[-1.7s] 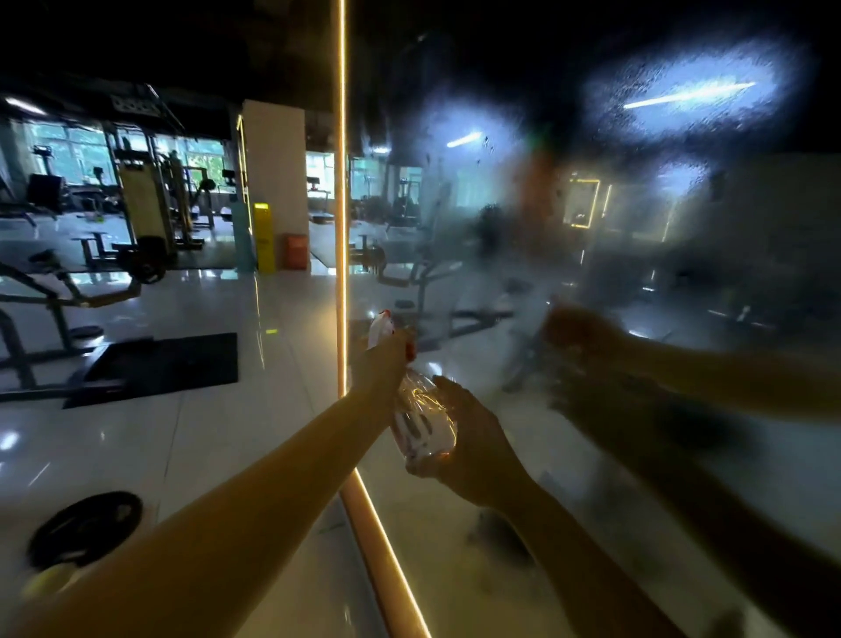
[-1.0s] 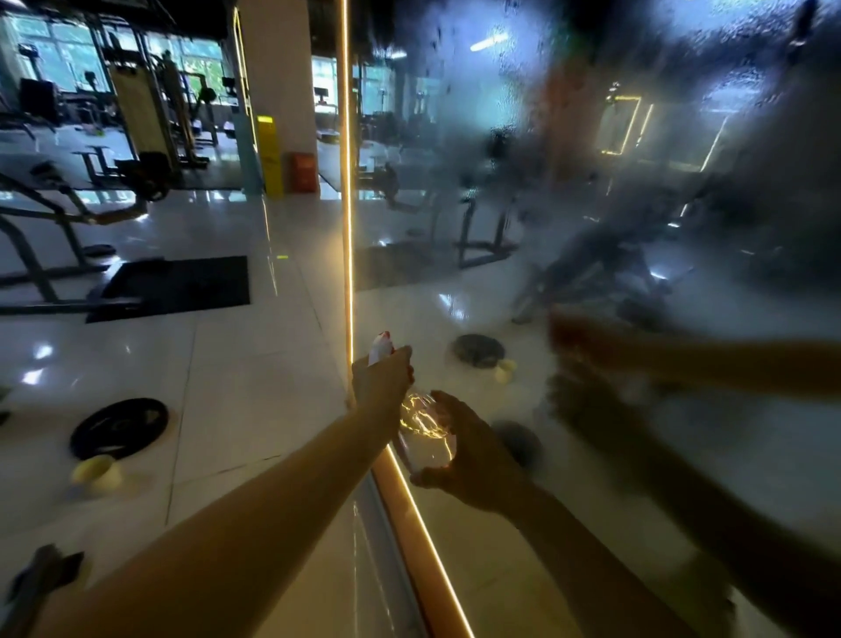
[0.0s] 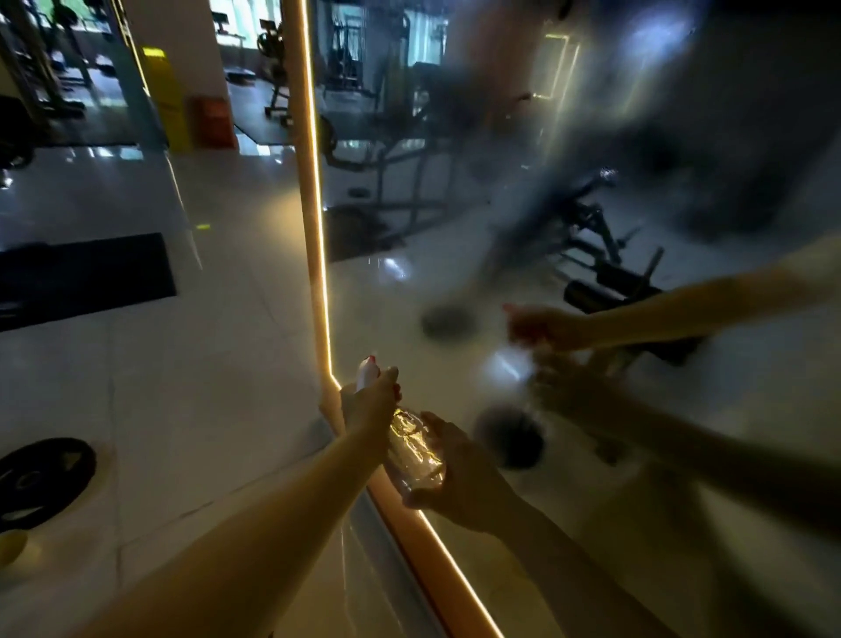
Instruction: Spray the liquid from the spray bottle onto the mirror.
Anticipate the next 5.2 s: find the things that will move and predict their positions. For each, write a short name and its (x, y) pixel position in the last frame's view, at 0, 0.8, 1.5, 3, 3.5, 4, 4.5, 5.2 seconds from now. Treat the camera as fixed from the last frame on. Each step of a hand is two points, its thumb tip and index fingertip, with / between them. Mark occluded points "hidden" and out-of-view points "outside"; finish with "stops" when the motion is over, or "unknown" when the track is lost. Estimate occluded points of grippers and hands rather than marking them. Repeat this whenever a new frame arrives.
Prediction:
clear pink spray bottle with red trigger: (409, 441) (359, 314) (327, 142) (340, 334) (347, 395) (287, 404) (271, 425) (338, 479)
left hand: (393, 368)/(380, 357) (349, 232)/(340, 228) (307, 44)/(309, 47) (351, 344)/(350, 318) (364, 424)/(351, 370) (273, 438)/(286, 385) (244, 447)/(274, 398) (304, 500)/(352, 451)
right hand: (389, 494)/(411, 417) (328, 350)/(367, 282) (286, 187)/(331, 110) (313, 376)/(348, 324) (344, 332)/(357, 334) (323, 361)/(319, 361) (314, 390)/(330, 397) (391, 455)/(389, 459)

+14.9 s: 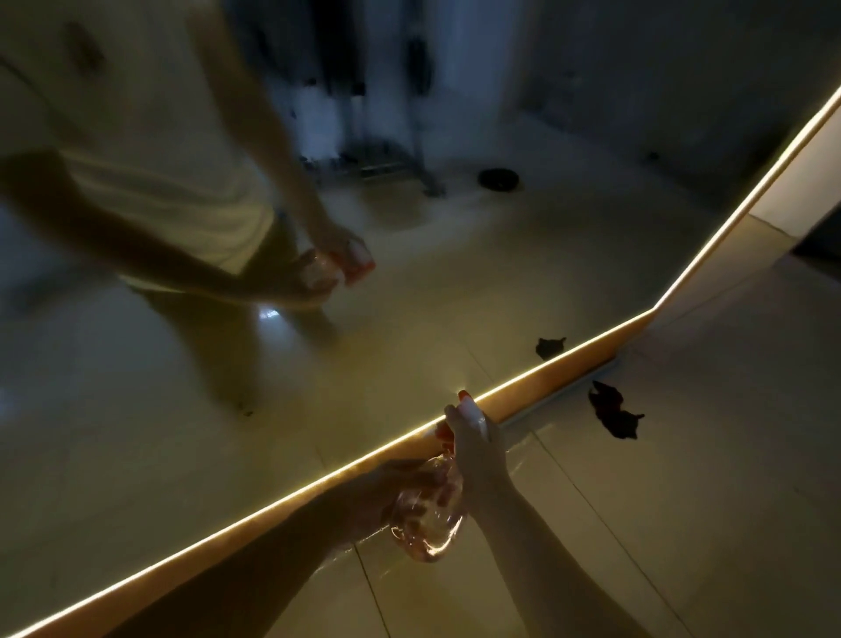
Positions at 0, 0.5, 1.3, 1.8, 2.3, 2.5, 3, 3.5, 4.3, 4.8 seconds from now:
clear pink spray bottle with red trigger: hidden (539, 468) (648, 433) (665, 379) (686, 353) (685, 348) (717, 342) (783, 331) (812, 301) (832, 321)

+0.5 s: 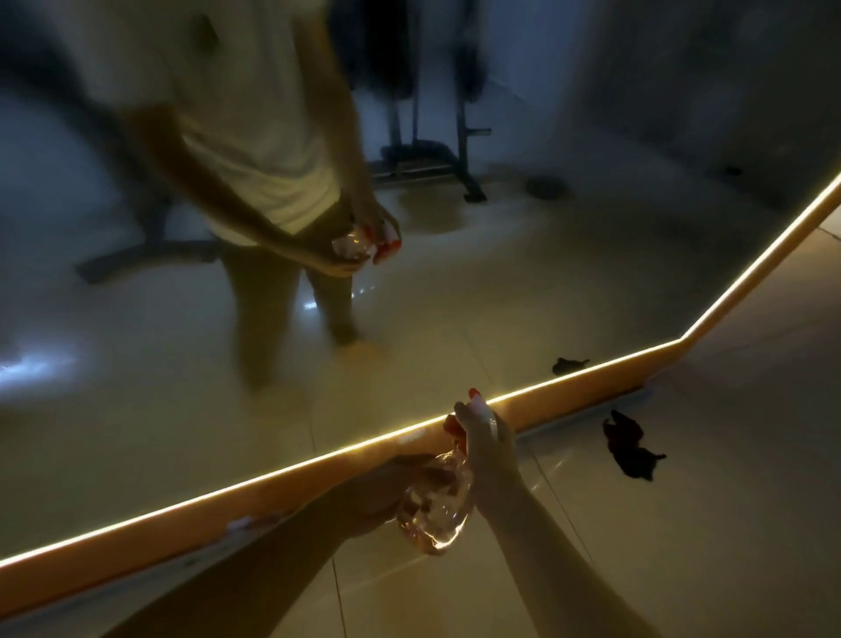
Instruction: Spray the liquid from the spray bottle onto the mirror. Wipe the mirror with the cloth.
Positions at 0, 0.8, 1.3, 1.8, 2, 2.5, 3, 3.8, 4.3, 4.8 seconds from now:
clear pink spray bottle with red trigger: (439, 496) (579, 477) (628, 420) (665, 394) (668, 388) (718, 386) (803, 383) outside outside (793, 422)
right hand: (455, 400)/(466, 399) (582, 385)/(575, 393) (631, 354)/(624, 359) (663, 322)/(648, 342) (668, 324)/(657, 335) (737, 309)/(710, 332) (790, 316)/(779, 328) outside outside (798, 402)/(811, 405)

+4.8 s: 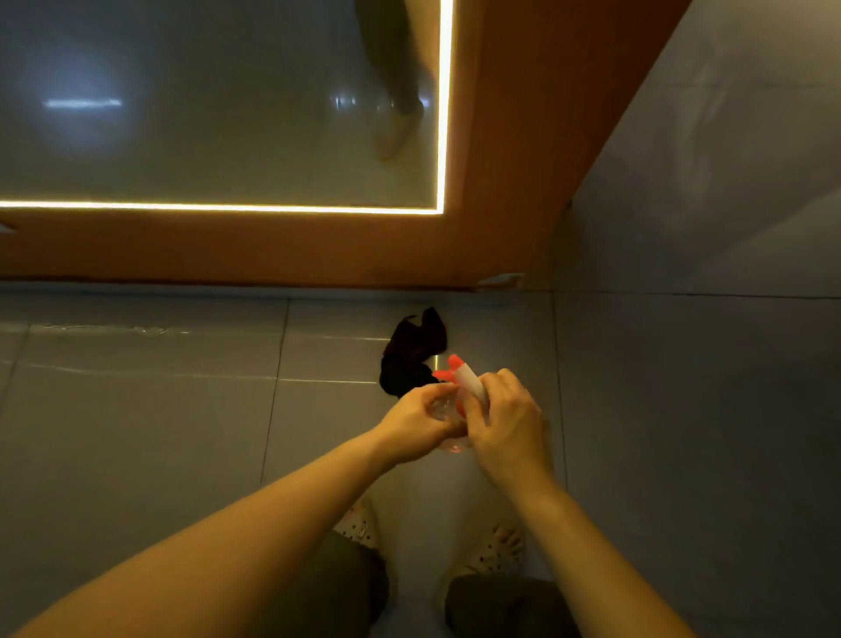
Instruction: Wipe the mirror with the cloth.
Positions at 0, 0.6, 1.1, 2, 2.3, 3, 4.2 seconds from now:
clear pink spray bottle with red trigger: (455, 418) (477, 383) (488, 379) (479, 391) (479, 391) hidden hidden
black cloth: (403, 379) (417, 377) (413, 394) (435, 370) (433, 358) (419, 389) hidden
left hand: (471, 421)/(466, 390) (422, 394)/(423, 387) (408, 410)/(409, 390) (435, 375)/(434, 351) (420, 344)/(421, 350) (379, 381)/(375, 353) unknown
right hand: (466, 391)/(477, 406) (474, 370)/(481, 368) (492, 361)/(502, 365) (449, 355)/(451, 357) (443, 346)/(444, 349) (449, 355)/(448, 342) unknown

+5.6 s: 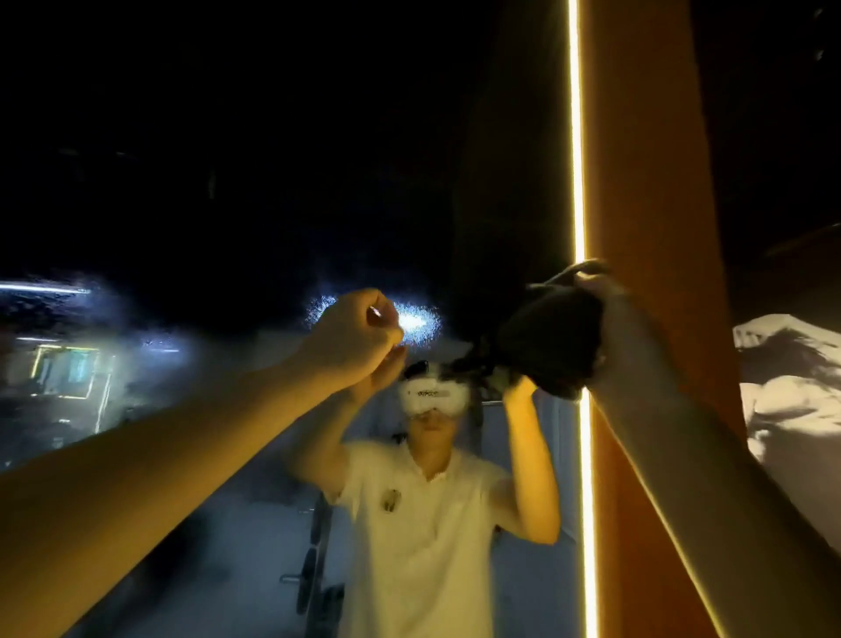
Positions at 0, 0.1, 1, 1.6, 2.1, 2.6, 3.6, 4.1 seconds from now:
black cloth: (559, 335) (593, 299) (330, 269) (427, 297) (441, 349) (445, 384) (516, 472) (309, 532)
left hand: (397, 330)/(394, 326) (371, 319)/(369, 319) (258, 346)/(254, 305) (297, 350)/(278, 299) (302, 355)/(285, 307) (282, 439)/(264, 384) (284, 546)/(256, 483) (275, 574)/(254, 508)
right hand: (539, 286)/(523, 293) (535, 264)/(534, 273) (321, 294)/(329, 243) (398, 299)/(420, 256) (428, 362)/(434, 314) (426, 385)/(458, 340) (495, 480)/(539, 447) (282, 562)/(288, 505)

